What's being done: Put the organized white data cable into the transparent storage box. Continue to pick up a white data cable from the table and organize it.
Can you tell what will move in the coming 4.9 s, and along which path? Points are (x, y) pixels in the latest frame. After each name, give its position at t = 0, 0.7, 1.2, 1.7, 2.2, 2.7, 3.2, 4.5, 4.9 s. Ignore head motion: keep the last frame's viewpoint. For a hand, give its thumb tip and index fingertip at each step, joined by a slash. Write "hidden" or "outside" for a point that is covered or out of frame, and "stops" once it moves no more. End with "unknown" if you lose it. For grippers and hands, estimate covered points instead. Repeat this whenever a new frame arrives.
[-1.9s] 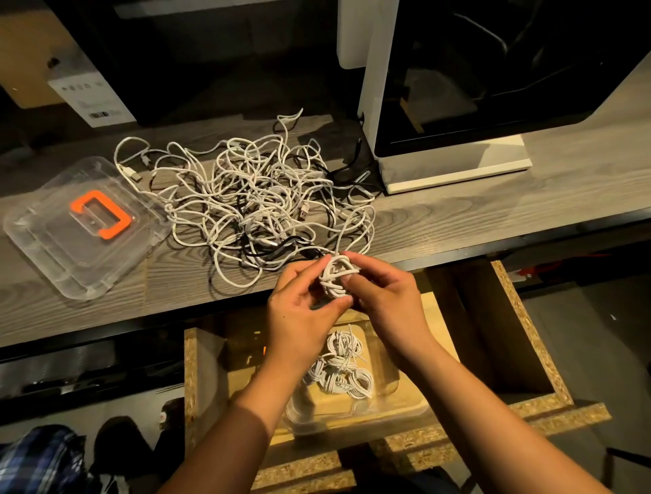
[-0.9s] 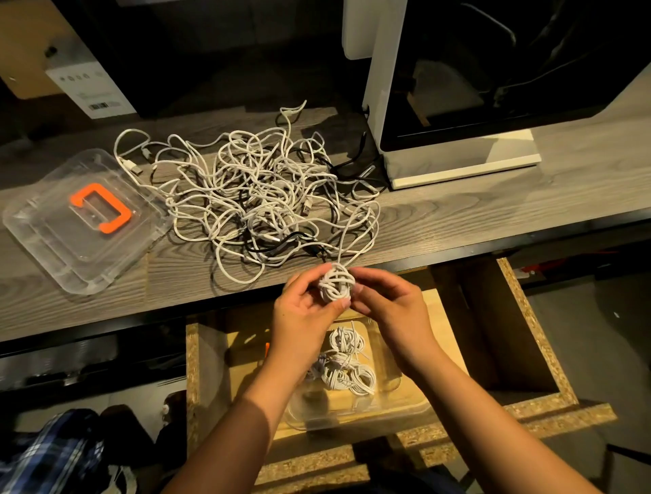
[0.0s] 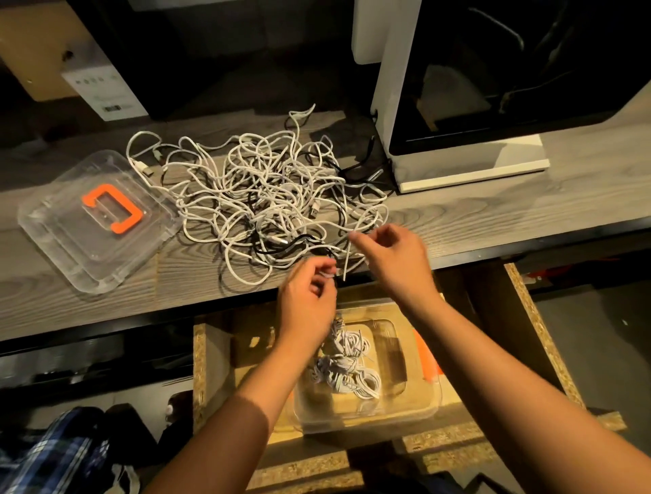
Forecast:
white data cable: (348, 250) (344, 254) (403, 195) (387, 257) (373, 259) (391, 226) (412, 226) (368, 261) (340, 259)
left hand: (328, 280)/(339, 266) (321, 245)/(346, 210) (397, 227)/(383, 187) (363, 235)/(375, 227) (337, 224)/(341, 218) (329, 217)/(331, 209) (317, 218)/(325, 203) (310, 240)/(304, 232) (319, 228)/(308, 209)
right hand: (346, 230)/(361, 245) (338, 249)/(357, 257) (403, 201)/(402, 216) (389, 266)/(393, 263) (376, 266)/(378, 254) (360, 230)/(364, 213) (395, 167)/(398, 190) (356, 224)/(367, 239) (339, 257)/(345, 256)

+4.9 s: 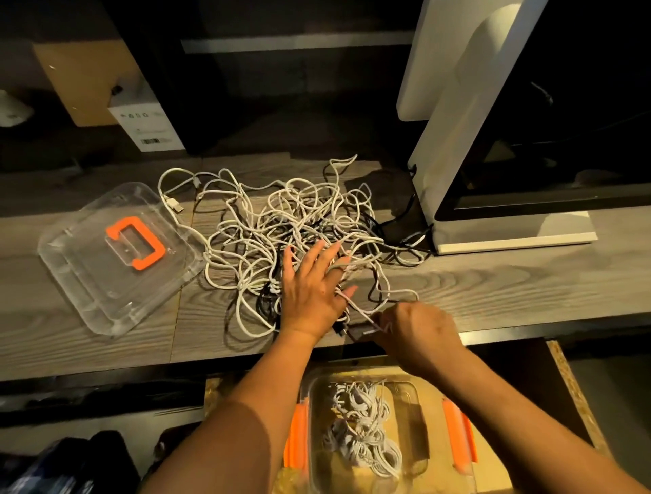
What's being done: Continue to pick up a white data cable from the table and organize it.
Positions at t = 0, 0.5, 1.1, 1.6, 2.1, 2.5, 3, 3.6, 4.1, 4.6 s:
white data cable: (374, 323) (438, 374) (416, 344) (411, 336) (409, 391) (407, 344) (396, 360) (474, 335) (524, 368) (486, 401)
left hand: (352, 284)/(342, 261) (349, 280)/(330, 246) (343, 282)/(341, 266) (342, 278)/(335, 263) (340, 270)/(329, 257) (344, 268)/(327, 234) (343, 264)/(326, 244) (351, 297)/(362, 265) (396, 312)/(402, 320) (467, 355)/(474, 363)
right hand: (374, 322)/(379, 319) (435, 297)/(439, 337) (390, 305)/(390, 326) (374, 336)/(383, 305) (372, 320)/(357, 347) (382, 330)/(400, 319) (378, 297)/(361, 326) (489, 279)/(491, 289) (488, 304)/(499, 330) (449, 379)/(434, 359)

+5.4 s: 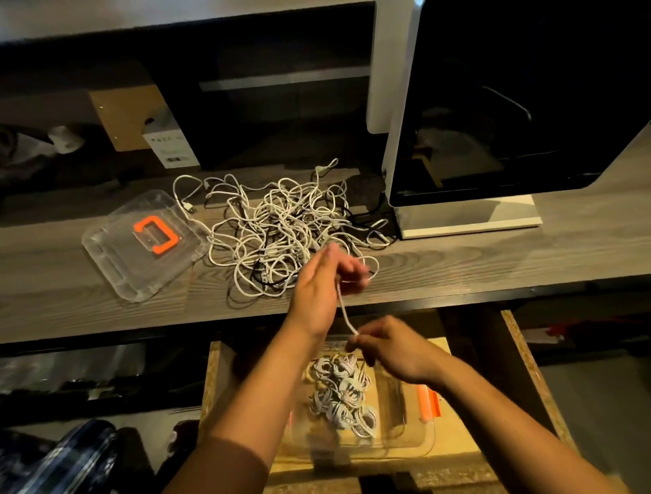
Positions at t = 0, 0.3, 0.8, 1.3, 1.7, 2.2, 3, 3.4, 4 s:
white data cable: (348, 321) (328, 322) (309, 328) (326, 296) (325, 276) (315, 249) (293, 310) (324, 262) (295, 234)
left hand: (334, 243)/(354, 269) (297, 261)/(297, 262) (288, 263)/(305, 252) (322, 304)/(308, 312) (318, 275)/(331, 250) (316, 237)/(317, 242) (277, 256)/(294, 256) (316, 262)/(299, 299) (300, 219)/(317, 217)
right hand: (346, 333)/(347, 354) (334, 332)/(328, 350) (309, 336)/(314, 353) (344, 285)/(341, 291) (348, 264)/(342, 276) (294, 296)/(288, 309) (294, 320)/(302, 337) (335, 252)/(333, 254) (296, 293)/(302, 324)

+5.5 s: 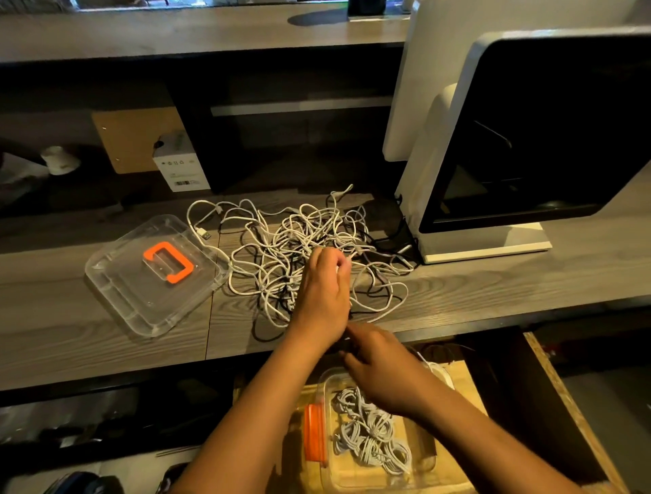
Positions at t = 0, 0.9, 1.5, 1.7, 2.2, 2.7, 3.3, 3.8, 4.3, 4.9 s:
white data cable: (432, 369) (361, 288) (353, 316) (350, 297) (348, 256) (353, 289) (354, 293) (353, 325) (357, 302) (352, 311)
left hand: (345, 258)/(349, 270) (369, 280)/(380, 251) (329, 266)/(326, 276) (372, 294)/(350, 298) (364, 235)/(378, 232) (371, 276)/(347, 293) (372, 274)/(385, 249) (346, 266)/(340, 274) (349, 316)/(368, 293) (339, 246)/(345, 260)
right hand: (335, 346)/(325, 327) (397, 282)/(387, 287) (368, 311)/(363, 312) (391, 277)/(385, 279) (352, 310)/(346, 336) (382, 314)/(377, 316) (388, 285)/(380, 299) (365, 329)/(356, 329) (403, 269)/(400, 266) (344, 319)/(343, 330)

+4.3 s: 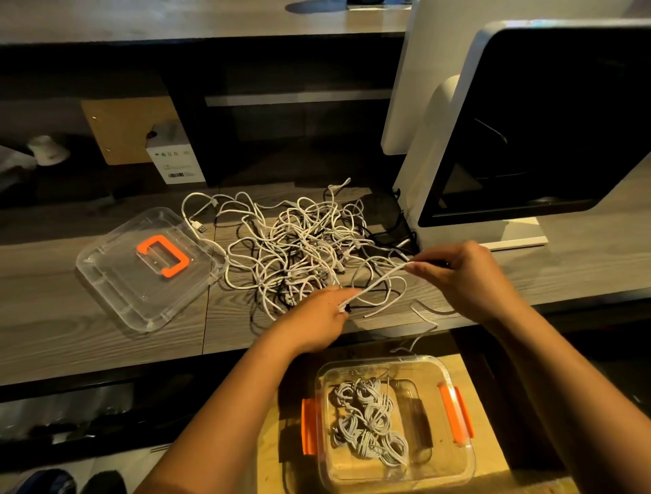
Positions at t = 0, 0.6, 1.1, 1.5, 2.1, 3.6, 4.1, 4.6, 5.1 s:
white data cable: (356, 295) (352, 304) (359, 301) (357, 291) (348, 316) (370, 323) (383, 314) (413, 317) (377, 327)
left hand: (348, 310)/(367, 287) (339, 239)/(345, 253) (374, 307)/(354, 281) (375, 271)/(390, 249) (347, 261)/(336, 270) (391, 270)/(403, 306) (393, 312)/(383, 311) (416, 306)/(414, 319) (366, 319)/(362, 320)
right hand: (404, 262)/(400, 260) (344, 312)/(343, 324) (395, 293)/(394, 300) (393, 273)/(386, 299) (369, 318)/(366, 325) (358, 328)/(369, 313) (385, 310)/(377, 310) (411, 287)/(398, 294) (373, 319)/(378, 324)

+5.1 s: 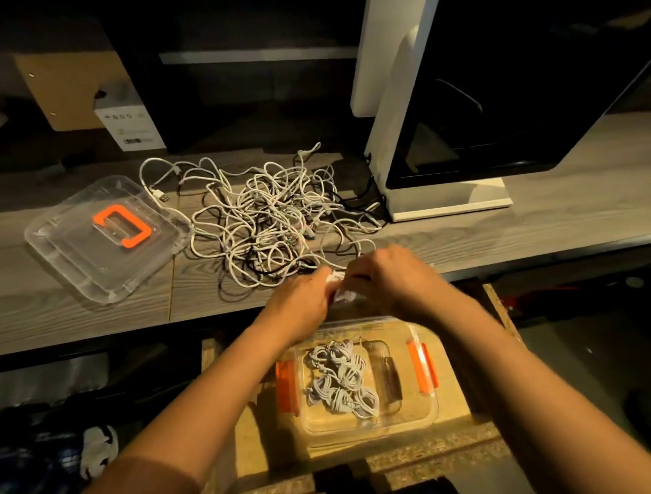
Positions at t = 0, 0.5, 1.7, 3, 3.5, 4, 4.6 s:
white data cable: (342, 285) (363, 281) (302, 279) (319, 271) (318, 263) (323, 271) (324, 280)
left hand: (331, 279)/(329, 281) (363, 271)/(375, 272) (295, 282)/(297, 273) (309, 267)/(316, 272) (312, 263)/(317, 264) (317, 277)/(323, 277) (314, 282)/(324, 276)
right hand: (336, 276)/(342, 282) (347, 257)/(353, 265) (312, 280)/(296, 282) (331, 266)/(323, 268) (323, 269)/(336, 304) (324, 274)/(334, 305) (319, 290)/(312, 257)

